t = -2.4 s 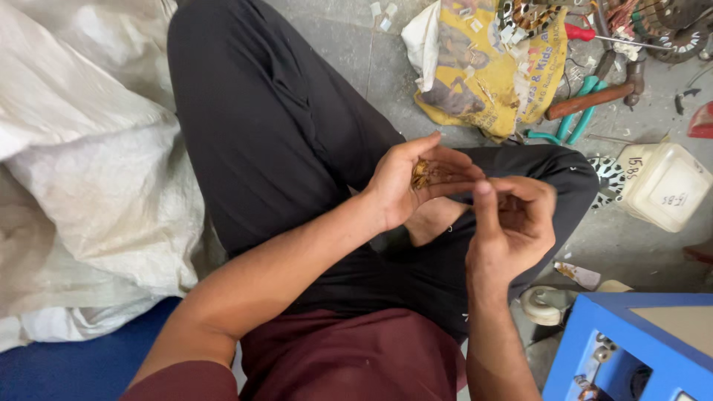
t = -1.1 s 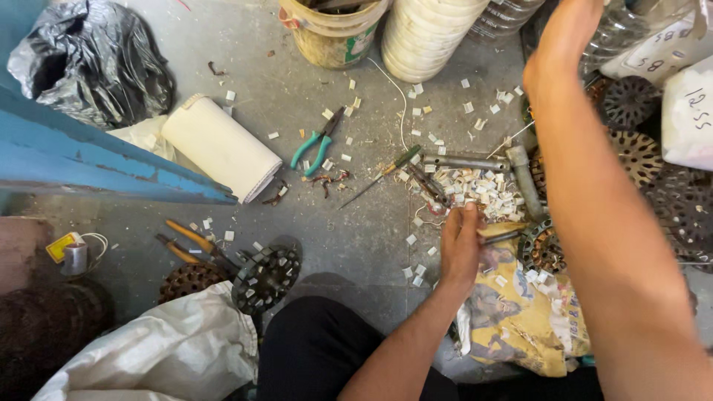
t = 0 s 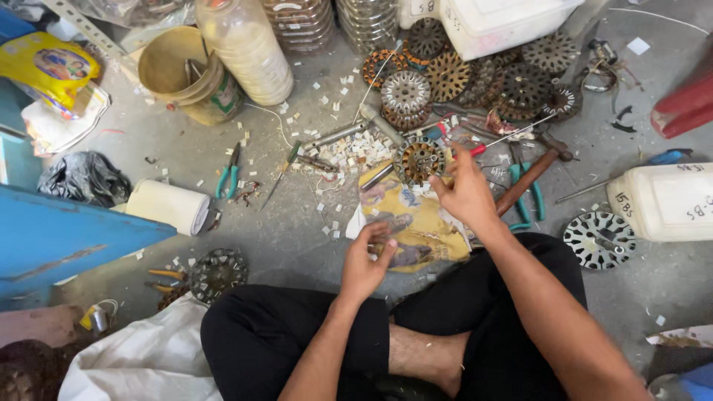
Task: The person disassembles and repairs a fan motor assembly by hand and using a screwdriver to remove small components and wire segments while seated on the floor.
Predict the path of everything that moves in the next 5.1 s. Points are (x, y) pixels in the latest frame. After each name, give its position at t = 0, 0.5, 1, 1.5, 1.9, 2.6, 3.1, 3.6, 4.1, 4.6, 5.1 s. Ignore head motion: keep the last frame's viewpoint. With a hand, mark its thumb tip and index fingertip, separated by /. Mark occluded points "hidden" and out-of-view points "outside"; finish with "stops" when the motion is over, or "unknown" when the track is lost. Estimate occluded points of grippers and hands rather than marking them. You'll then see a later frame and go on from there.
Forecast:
fan motor stator with shaft: (419, 159) (421, 161) (382, 220) (399, 237) (400, 237) (403, 240) (392, 231) (380, 228) (382, 236) (375, 242) (380, 221)
red-handled screwdriver: (501, 139) (501, 139) (501, 139) (501, 139) (501, 139) (501, 139) (501, 156) (472, 194) (407, 213) (406, 253) (441, 228)
left hand: (396, 243)/(389, 226) (408, 245)/(397, 229) (377, 233)/(369, 218) (390, 249)/(392, 232) (389, 249)/(395, 233) (411, 253)/(406, 237) (390, 232)/(387, 222) (366, 225)/(367, 218) (377, 230)/(377, 226) (381, 233)/(380, 228) (361, 215)/(365, 206)
right hand: (432, 181)/(452, 149) (447, 160)/(441, 160) (409, 241)/(403, 232) (454, 177)/(450, 165) (445, 177)/(436, 162) (421, 194)/(410, 184) (477, 176)/(473, 159) (483, 183)/(499, 171) (408, 206)/(424, 185) (390, 255)/(400, 245) (433, 227)/(438, 218)

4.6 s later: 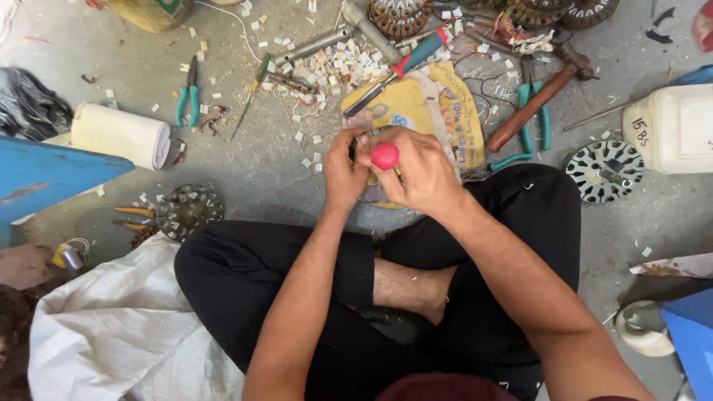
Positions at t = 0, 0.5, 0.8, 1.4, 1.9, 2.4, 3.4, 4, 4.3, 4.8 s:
fan motor stator with shaft: (359, 149) (367, 126) (365, 131) (376, 149) (373, 136) (366, 135) (372, 140) (373, 132) (371, 133) (366, 140)
red-handled screwdriver: (383, 157) (430, 126) (454, 99) (428, 141) (429, 187) (408, 150) (448, 95) (383, 211) (433, 135) (406, 160)
left hand: (364, 137)/(364, 133) (341, 118)/(347, 107) (361, 122)/(358, 113) (382, 146)/(382, 135) (360, 130)/(361, 120) (364, 127)/(359, 122) (370, 125)/(358, 126) (360, 117)/(350, 117) (366, 120)/(359, 115) (376, 130)/(370, 126)
right hand: (369, 162)/(381, 149) (421, 126)/(427, 114) (458, 97)/(465, 84) (406, 148)/(412, 142) (408, 173)/(413, 161) (386, 161)/(383, 153) (420, 107)/(425, 106) (380, 190)/(375, 180) (401, 139)/(397, 137) (386, 170)/(387, 158)

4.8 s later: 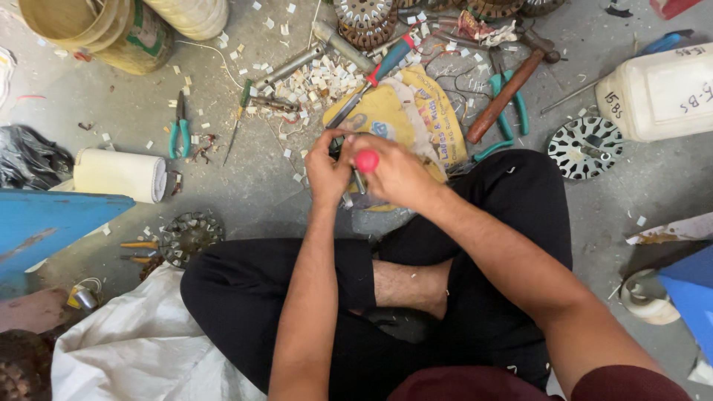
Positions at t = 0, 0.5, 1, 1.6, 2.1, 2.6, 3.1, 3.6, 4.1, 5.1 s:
fan motor stator with shaft: (342, 147) (357, 145) (364, 152) (362, 151) (361, 139) (362, 140) (361, 141) (360, 148) (357, 135) (368, 141)
red-handled screwdriver: (364, 159) (415, 116) (419, 112) (387, 135) (368, 205) (440, 105) (404, 148) (385, 134) (361, 188) (424, 85)
left hand: (349, 137)/(344, 134) (334, 132)/(335, 131) (352, 137)/(355, 135) (369, 142)/(364, 137) (346, 127)/(346, 126) (354, 128)/(349, 127) (358, 127)/(350, 126) (366, 138)/(359, 134) (336, 129)/(332, 126) (363, 129)/(357, 130)
right hand: (359, 172)/(357, 160) (391, 123)/(393, 120) (392, 122)/(396, 119) (376, 145)/(379, 145) (368, 185)/(363, 180) (406, 114)/(411, 110) (383, 134)/(387, 141) (377, 146)/(379, 144) (369, 180)/(364, 173) (400, 102)/(404, 101)

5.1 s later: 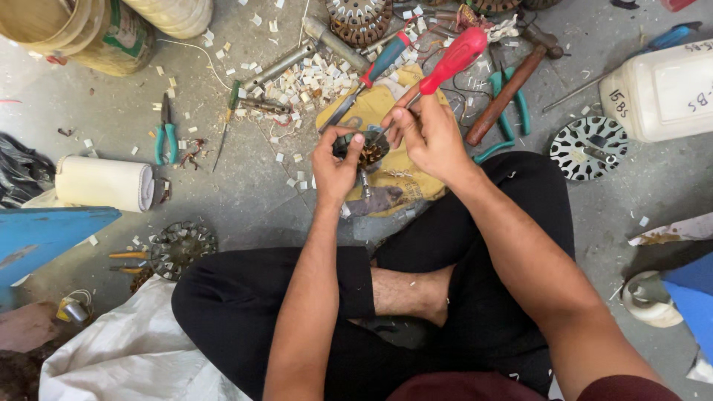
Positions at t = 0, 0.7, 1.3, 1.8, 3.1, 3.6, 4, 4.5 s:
red-handled screwdriver: (423, 91) (358, 198) (437, 103) (423, 97) (438, 103) (434, 105) (432, 93) (383, 164)
left hand: (360, 135)/(353, 135) (340, 126)/(337, 127) (355, 133)/(346, 131) (361, 134)/(353, 134) (359, 132)/(348, 135) (358, 132)/(347, 135) (360, 134)/(350, 136) (348, 128)/(341, 132)
right hand: (398, 109)/(402, 107) (369, 187)/(361, 179) (407, 114)/(410, 110) (398, 114)/(400, 112) (407, 114)/(412, 111) (404, 116)/(409, 112) (398, 115)/(401, 114) (370, 177)/(370, 169)

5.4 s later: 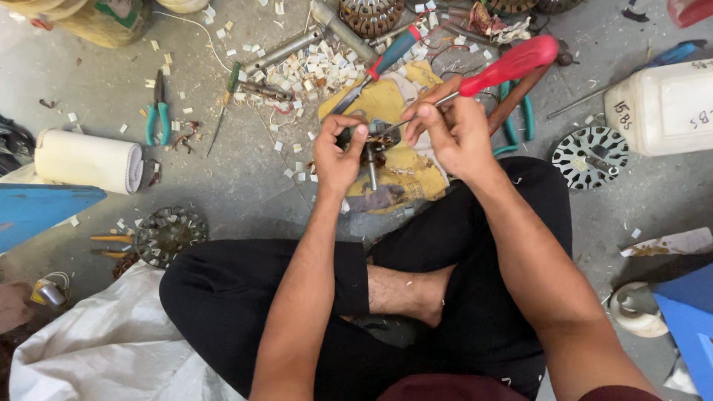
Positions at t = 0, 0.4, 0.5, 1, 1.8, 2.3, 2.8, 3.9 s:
fan motor stator with shaft: (373, 137) (369, 133) (372, 142) (370, 142) (366, 131) (367, 141) (364, 139) (359, 129)
red-handled screwdriver: (461, 91) (383, 168) (420, 100) (445, 117) (364, 184) (453, 97) (400, 154) (454, 76)
left hand: (364, 126)/(357, 125) (369, 124)/(361, 123) (370, 127)/(362, 124) (351, 123)/(353, 116) (355, 120)/(351, 118) (364, 128)/(355, 121) (350, 122)/(347, 113) (355, 121)/(342, 117)
right hand: (424, 105)/(430, 101) (389, 141)/(391, 142) (396, 121)/(400, 124) (411, 130)/(414, 128) (380, 178)/(372, 168) (422, 108)/(425, 106) (396, 154)/(393, 147) (458, 90)/(462, 80)

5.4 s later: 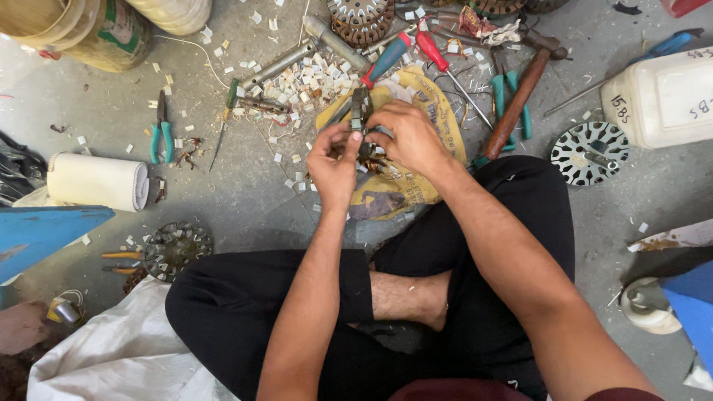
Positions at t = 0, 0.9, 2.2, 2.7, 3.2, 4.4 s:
right hand: (368, 140)/(372, 126) (369, 137)/(377, 126) (368, 140)/(367, 122) (367, 132)/(372, 124) (373, 139)/(369, 123) (368, 125)/(375, 111)

